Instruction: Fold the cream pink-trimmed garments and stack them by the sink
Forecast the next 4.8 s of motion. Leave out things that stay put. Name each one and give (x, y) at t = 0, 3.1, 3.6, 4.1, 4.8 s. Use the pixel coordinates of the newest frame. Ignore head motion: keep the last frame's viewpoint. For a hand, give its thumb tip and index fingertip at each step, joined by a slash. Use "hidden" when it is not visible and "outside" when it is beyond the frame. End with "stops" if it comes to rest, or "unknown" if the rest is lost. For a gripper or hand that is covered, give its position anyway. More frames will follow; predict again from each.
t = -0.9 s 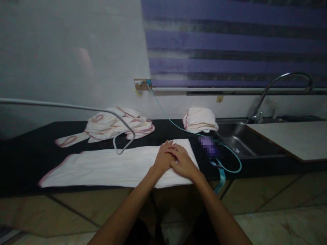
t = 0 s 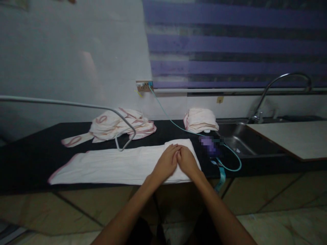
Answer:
cream pink-trimmed garment: (129, 165) (159, 164) (149, 165) (143, 166) (142, 167)
left hand: (176, 153)/(180, 147) (185, 144)/(183, 140) (188, 149)/(185, 146) unknown

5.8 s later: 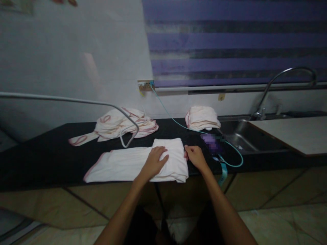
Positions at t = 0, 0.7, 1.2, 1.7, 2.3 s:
cream pink-trimmed garment: (144, 163) (152, 162) (153, 161) (153, 161) (155, 163)
left hand: (168, 155)/(168, 152) (183, 156)/(181, 150) (179, 156)/(180, 151) (192, 179)/(187, 155) (184, 175)/(190, 171)
right hand: (185, 146)/(185, 157) (190, 148)/(188, 149) stops

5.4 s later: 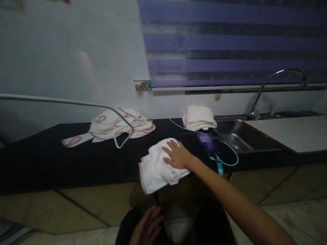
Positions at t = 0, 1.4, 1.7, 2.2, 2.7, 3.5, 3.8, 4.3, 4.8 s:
cream pink-trimmed garment: (162, 165) (168, 161) (169, 158) (172, 155) (171, 155) (169, 155) (169, 157) (169, 167) (168, 169)
left hand: (148, 215)/(154, 209) (154, 185)/(165, 173) (157, 173)/(163, 171) (162, 152)/(162, 150) (163, 157)/(167, 158) (167, 161)/(166, 160) (159, 180)/(166, 167) (162, 184)/(165, 181) unknown
right hand: (165, 160)/(164, 148) (184, 174)/(179, 171) (184, 167)/(183, 166) (186, 150)/(186, 148) (185, 158)/(181, 155) (165, 181)/(165, 160) (168, 179)/(165, 167) (180, 183)/(170, 173) (180, 153)/(181, 147)

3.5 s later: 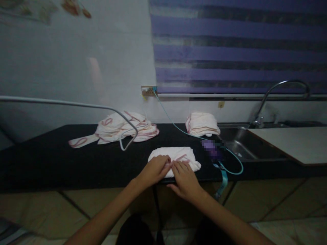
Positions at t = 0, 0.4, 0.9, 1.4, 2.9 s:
cream pink-trimmed garment: (174, 160) (173, 163) (174, 173) (173, 175) (177, 173)
left hand: (171, 166)/(170, 166) (162, 186)/(170, 173) (167, 190)/(169, 187) unknown
right hand: (168, 187)/(169, 166) (172, 185)/(169, 173) (184, 190)/(175, 179) (185, 159)/(185, 153) (193, 155)/(192, 151)

